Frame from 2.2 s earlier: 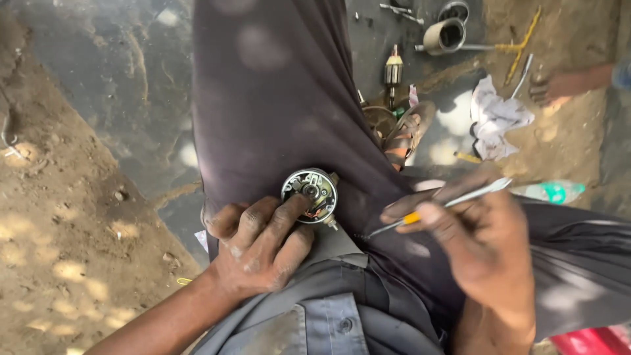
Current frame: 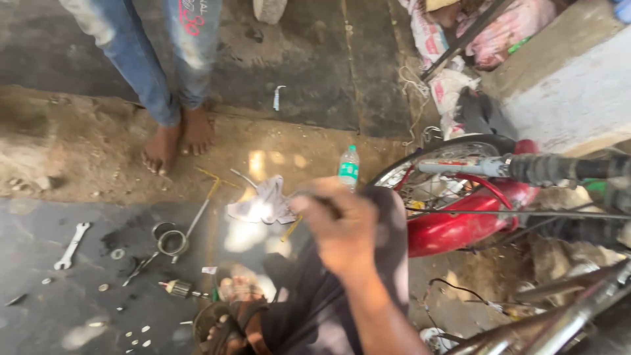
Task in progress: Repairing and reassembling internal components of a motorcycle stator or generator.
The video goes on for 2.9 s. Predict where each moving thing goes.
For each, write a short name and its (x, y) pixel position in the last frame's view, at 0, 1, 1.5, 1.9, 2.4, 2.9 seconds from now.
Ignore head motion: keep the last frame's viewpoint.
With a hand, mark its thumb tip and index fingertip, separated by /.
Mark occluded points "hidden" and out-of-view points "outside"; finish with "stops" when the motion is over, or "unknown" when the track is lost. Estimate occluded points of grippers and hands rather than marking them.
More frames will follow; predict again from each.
round metal motor end cap with brush holder: hidden hidden (208, 314) (209, 300) (185, 299) (187, 251)
right hand: (306, 195)/(307, 185) (217, 292)/(216, 291) (220, 291)/(219, 287) (225, 276)/(222, 275) (226, 268)/(223, 258) (234, 225)/(230, 214)

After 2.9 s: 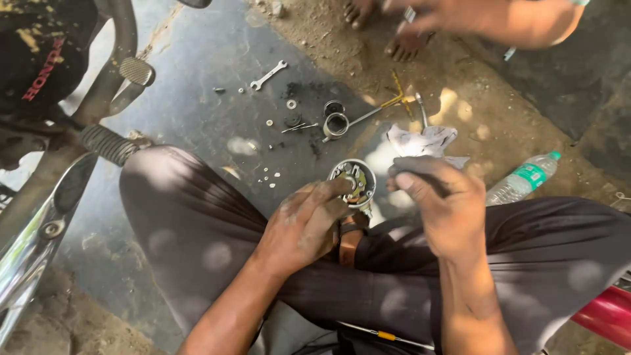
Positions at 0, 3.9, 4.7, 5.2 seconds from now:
round metal motor end cap with brush holder: (352, 183) hidden (335, 243) (310, 246)
left hand: (334, 213)/(343, 200) (366, 302)/(381, 291) (340, 276)/(334, 273) (315, 272)/(311, 276)
right hand: (402, 176)/(401, 163) (369, 215)/(361, 197) (344, 245)/(346, 224) (316, 234)/(319, 215)

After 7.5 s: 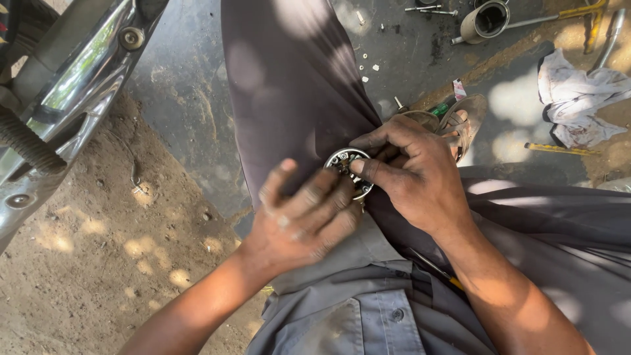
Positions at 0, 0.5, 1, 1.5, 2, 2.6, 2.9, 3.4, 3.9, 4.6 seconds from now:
round metal motor end cap with brush holder: (349, 174) (350, 180) (353, 185) (352, 182) (351, 187) (347, 182) (349, 188) (343, 181) stops
left hand: (349, 205)/(353, 205) (354, 210)/(348, 212) (346, 216)/(343, 220) (348, 208)/(343, 220) (343, 207)/(344, 212) (342, 214)/(335, 222) (340, 220)/(339, 215) (335, 211)/(330, 204) (329, 214)/(325, 204) (323, 216)/(321, 200)
right hand: (354, 163)/(358, 149) (356, 168)/(355, 155) (383, 165)/(373, 155) (394, 149)/(387, 136) (362, 177)/(350, 160) (422, 179)/(423, 161) (369, 198)/(369, 178) (349, 197)/(358, 179) (349, 189)/(362, 179) (367, 184)/(344, 158)

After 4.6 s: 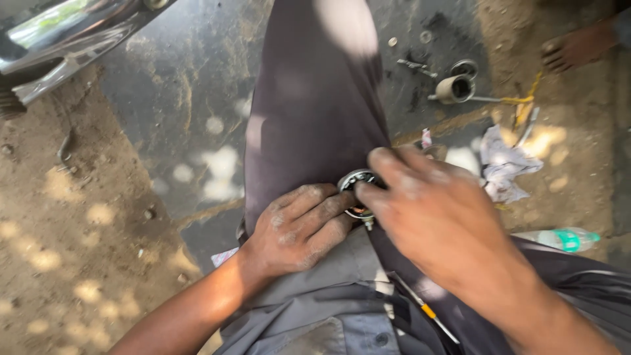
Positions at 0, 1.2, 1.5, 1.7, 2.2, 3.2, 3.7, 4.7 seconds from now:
round metal motor end cap with brush holder: (363, 194) (357, 190) (356, 186) (350, 194) (350, 196) (347, 192) (344, 183) (343, 180)
left hand: (340, 229)/(345, 213) (342, 228)/(354, 212) (334, 230)/(342, 210) (334, 226)/(340, 213) (338, 230)/(340, 216) (337, 224)/(331, 213) (336, 213)/(326, 216) (333, 214)/(325, 213)
right hand: (387, 204)/(368, 178) (368, 200)/(377, 194) (368, 203)/(374, 197) (370, 201)/(373, 191) (388, 220)/(395, 188) (367, 208)/(372, 194) (351, 192)/(357, 178) (350, 186)/(356, 174)

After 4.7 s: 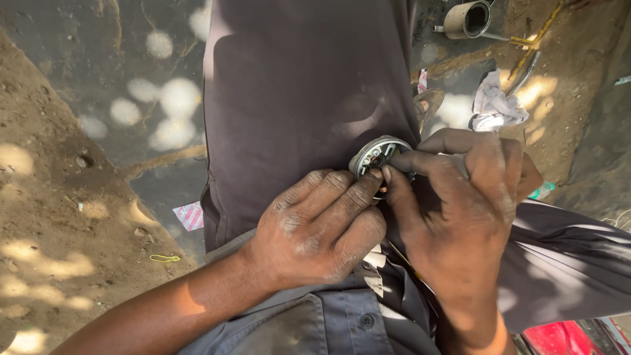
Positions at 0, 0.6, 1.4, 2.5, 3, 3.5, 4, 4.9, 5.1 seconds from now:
round metal motor end cap with brush holder: (383, 168) (384, 167) (388, 175) (393, 190) (397, 187) (398, 185) (407, 186) (402, 177) (395, 175)
left hand: (365, 214)/(358, 215) (367, 207)/(360, 217) (367, 217)/(364, 218) (376, 231)/(371, 231) (371, 235)/(373, 233) (381, 227)/(395, 211) (383, 230)/(397, 210) (386, 179)/(389, 165) (369, 165)/(367, 164)
right hand: (388, 174)/(403, 162) (386, 160)/(422, 169) (399, 173)/(421, 150) (419, 184)/(428, 154) (407, 196)/(421, 157) (398, 185)/(410, 158) (409, 181)/(414, 150) (423, 193)/(426, 148) (419, 195)/(422, 154)

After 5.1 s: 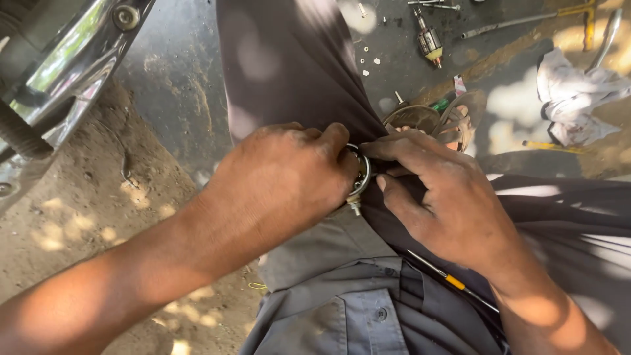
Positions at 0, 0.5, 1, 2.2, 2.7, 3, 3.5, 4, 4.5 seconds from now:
round metal motor end cap with brush holder: (349, 173) (353, 173) (356, 171) (348, 193) (347, 186) (349, 183) (340, 177) stops
left hand: (322, 167)/(320, 166) (330, 175)/(334, 164) (337, 178)/(347, 161) (347, 182)/(331, 183) (349, 181)/(349, 169) (337, 178)/(341, 172) (328, 186)/(340, 158) (327, 178)/(337, 162) (337, 182)/(338, 162)
right hand: (378, 188)/(373, 149) (349, 217)/(371, 168) (357, 214)/(367, 168) (360, 229)/(358, 195) (360, 228)/(358, 193) (360, 223)/(365, 180) (356, 207)/(369, 169) (354, 191)/(361, 167) (349, 190)/(351, 166)

